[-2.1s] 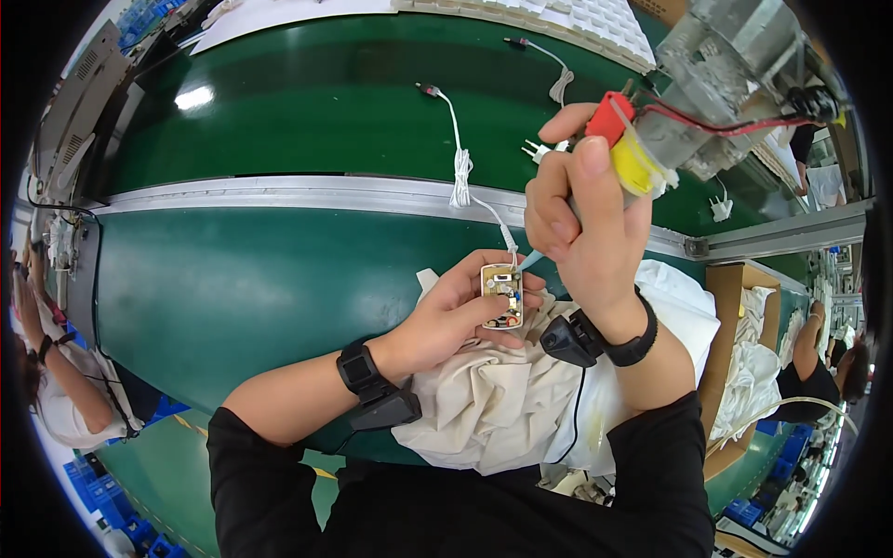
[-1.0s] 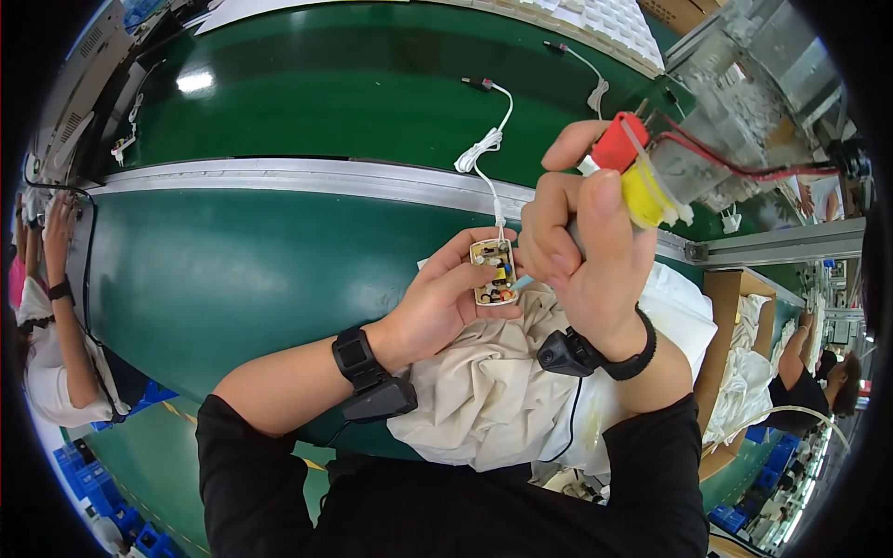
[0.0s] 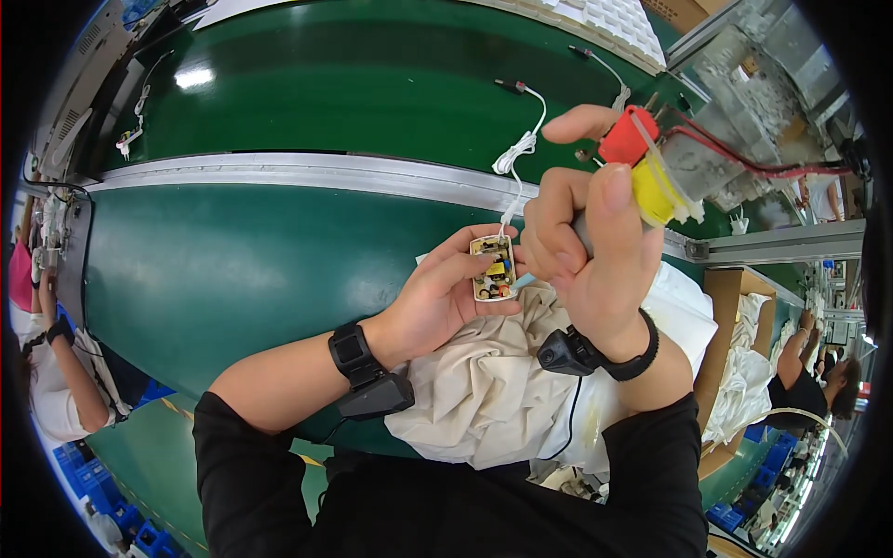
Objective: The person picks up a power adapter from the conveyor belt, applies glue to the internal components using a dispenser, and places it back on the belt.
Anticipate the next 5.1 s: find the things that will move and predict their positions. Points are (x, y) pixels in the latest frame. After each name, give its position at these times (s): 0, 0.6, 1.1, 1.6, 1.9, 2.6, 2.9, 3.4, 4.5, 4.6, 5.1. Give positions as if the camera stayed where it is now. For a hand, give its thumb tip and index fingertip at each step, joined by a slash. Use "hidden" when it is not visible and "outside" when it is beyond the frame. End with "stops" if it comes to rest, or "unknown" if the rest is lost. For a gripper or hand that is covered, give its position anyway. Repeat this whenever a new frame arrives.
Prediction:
glue dispenser with red switch: (681, 170) (668, 182) (662, 189) (669, 181) (687, 171) (663, 166) (646, 167) (653, 157) (639, 165) (645, 167) (655, 164)
open white power adapter with cable: (493, 268) (503, 277) (501, 276) (510, 280) (546, 283) (549, 207) (548, 176) (545, 115) hidden hidden hidden
open white power adapter with cable: (126, 142) (126, 142) (126, 142) (126, 142) (126, 142) (126, 142) (126, 142) (126, 142) (180, 110) (188, 99) (551, 196)
left hand: (486, 253)/(512, 232) (486, 242)/(525, 236) (484, 236)/(531, 242) (484, 236)/(534, 248) (492, 233)/(537, 242) (543, 158)/(545, 134) (357, 125)/(353, 99) (329, 131)/(335, 116) (206, 110)/(208, 110) (216, 105)/(220, 103) (448, 171)/(451, 158)
right hand: (618, 164)/(557, 135) (616, 176)/(543, 152) (606, 191)/(542, 164) (610, 180)/(544, 145) (637, 175)/(563, 138) (590, 188)/(564, 167) (572, 174)/(529, 156) (563, 162)/(508, 153) (544, 179)/(515, 160) (548, 180)/(519, 161) (578, 169)/(541, 159)

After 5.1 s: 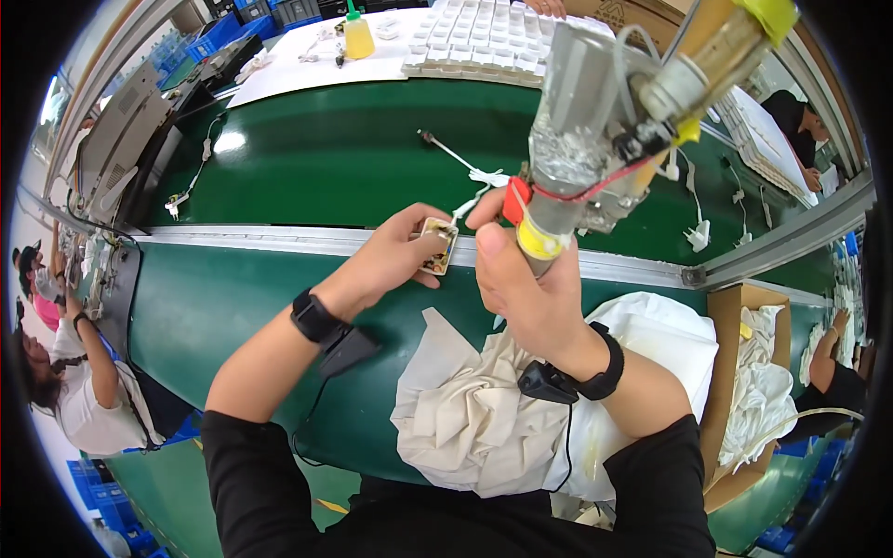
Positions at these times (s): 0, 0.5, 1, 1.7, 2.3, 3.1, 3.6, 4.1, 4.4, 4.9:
glue dispenser with red switch: (553, 212) (577, 185) (581, 182) (576, 189) (561, 200) (557, 203) (553, 204) (546, 208) (543, 211) (540, 213)
open white power adapter with cable: (437, 246) (484, 324) (484, 326) (477, 320) (470, 313) (460, 310) stops
left hand: (446, 237)/(451, 226) (491, 320)/(508, 298) (494, 325)/(511, 298) unknown
right hand: (487, 228)/(476, 224) (510, 192)/(496, 195) (519, 189)/(500, 189) (515, 196)/(499, 196) (494, 213)/(476, 205) (495, 213)/(480, 209) (489, 216)/(472, 208) (484, 221)/(470, 214) stops

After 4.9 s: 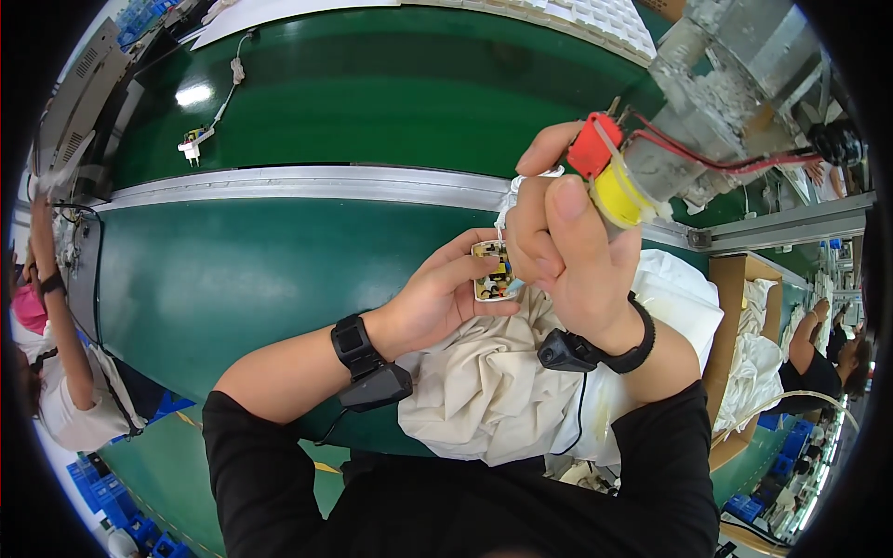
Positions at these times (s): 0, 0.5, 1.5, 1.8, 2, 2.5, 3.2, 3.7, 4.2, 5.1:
glue dispenser with red switch: (647, 170) (657, 153) (652, 148) (621, 156) (598, 169) (550, 160) (584, 117) (661, 104) (669, 113) (682, 130)
open white power adapter with cable: (494, 271) (490, 273) (484, 286) (474, 308) (472, 256) (464, 76) hidden hidden hidden hidden
open white power adapter with cable: (190, 144) (190, 144) (190, 144) (190, 144) (190, 144) (190, 144) (293, 245) (437, 346) (432, 353) (424, 366)
left hand: (493, 256)/(512, 239) (485, 249)/(514, 237) (464, 237)/(520, 245) (460, 233)/(507, 229) (511, 163)/(534, 136) (354, 69)/(340, 59) (374, 172)/(390, 170) (468, 305)/(490, 267) unknown
right hand: (576, 173)/(531, 156) (578, 152)/(530, 144) (558, 154)/(503, 136) (513, 186)/(474, 149) (472, 200)/(446, 171) (412, 199)/(406, 169) (428, 149)/(411, 144) (521, 104)/(467, 110) unknown

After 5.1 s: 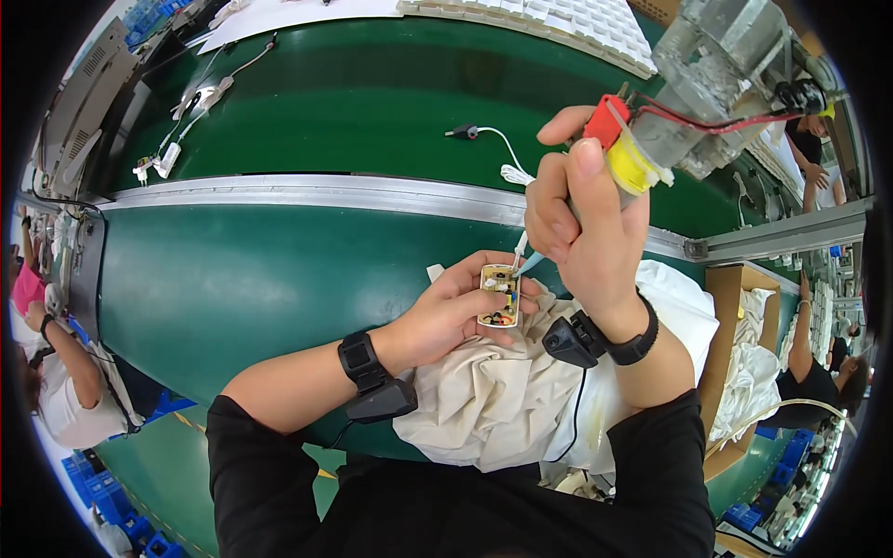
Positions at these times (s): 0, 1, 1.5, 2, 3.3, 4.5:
glue dispenser with red switch: (656, 139) (648, 132) (649, 129) (612, 147) (589, 165) (539, 111)
open white power adapter with cable: (500, 296) (487, 302) (474, 300) (443, 285) (444, 335) (397, 106)
open white power adapter with cable: (167, 159) (167, 159) (167, 159) (167, 159) (167, 159) (226, 153)
left hand: (502, 294)/(520, 260) (497, 303)/(514, 263) (486, 301)/(507, 264) (459, 273)/(482, 248) (449, 273)/(495, 263) (261, 141)/(269, 134)
right hand: (589, 134)/(546, 134) (576, 127)/(531, 128) (573, 121)/(522, 126) (515, 152)/(484, 153) (457, 196)/(434, 166) (403, 142)/(399, 146)

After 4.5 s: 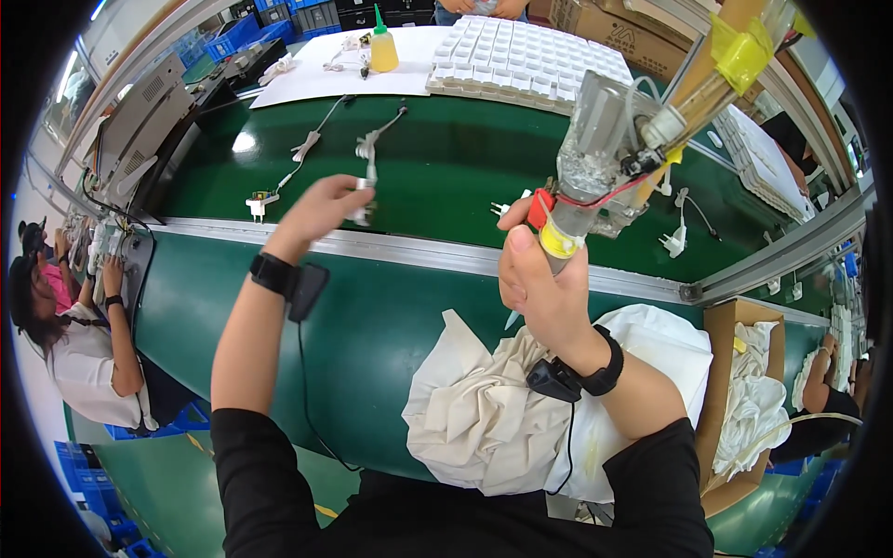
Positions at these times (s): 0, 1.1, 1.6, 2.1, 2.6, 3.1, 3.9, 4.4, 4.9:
glue dispenser with red switch: (571, 216) (591, 206) (584, 205) (581, 203) (580, 194) (576, 194) (553, 200) (532, 188) (534, 217)
open white power adapter with cable: (361, 204) (503, 312) (500, 312) (498, 311) (495, 310) (485, 304) (470, 296) (449, 294) (456, 309)
left hand: (370, 198)/(372, 193) (505, 320)/(521, 299) stops
right hand: (519, 226)/(510, 226) (541, 212)/(528, 210) (535, 212)/(523, 211) (533, 211)/(519, 210) (532, 198)/(520, 201) (527, 199)/(515, 202) (505, 207)/(491, 210) (480, 195)/(468, 198) (477, 231)/(464, 224)

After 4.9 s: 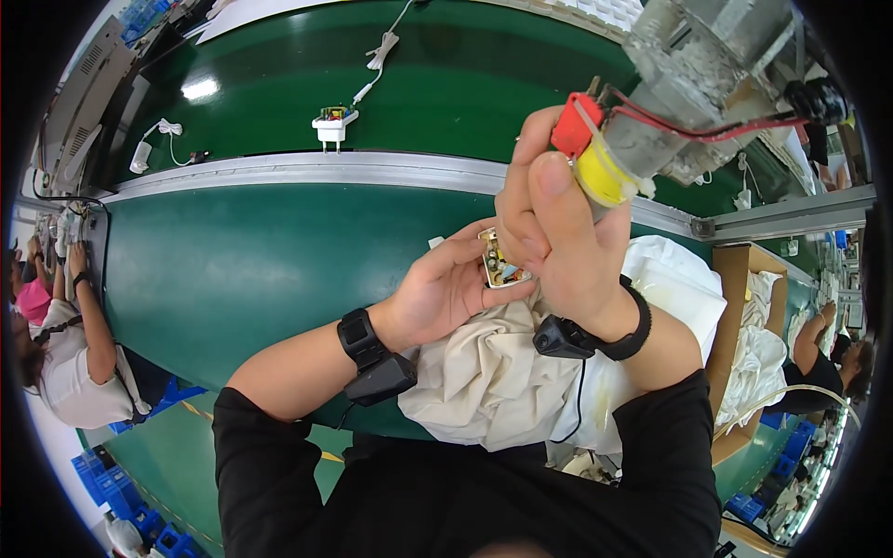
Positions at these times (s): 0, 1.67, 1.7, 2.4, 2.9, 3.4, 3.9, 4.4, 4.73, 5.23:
glue dispenser with red switch: (632, 141) (636, 109) (638, 106) (665, 136) (653, 134) (654, 148) (647, 166) (650, 168) (646, 167) hidden
open white power adapter with cable: (504, 261) (512, 114) (512, 114) (512, 114) (512, 114) hidden hidden hidden hidden hidden
open white power adapter with cable: (331, 126) (405, 164) (415, 181) (507, 292) (498, 294) (501, 297) (495, 296) (492, 299) (490, 300) (484, 303)
left hand: (479, 236)/(519, 225) (408, 142)/(420, 130) (412, 160)/(426, 139) (513, 293)/(531, 253) (506, 291)/(521, 251) (508, 299)/(525, 257) (501, 291)/(517, 255) (498, 293)/(515, 257) (495, 294)/(513, 257) (491, 298)/(509, 260)
right hand: (553, 153)/(515, 138) (534, 117)/(500, 107) (538, 114)/(504, 105) (593, 129)/(549, 122) (579, 132)/(538, 128) (582, 145)/(537, 132) (571, 169)/(522, 150) (565, 174)/(518, 155) (555, 172)/(513, 156) unknown

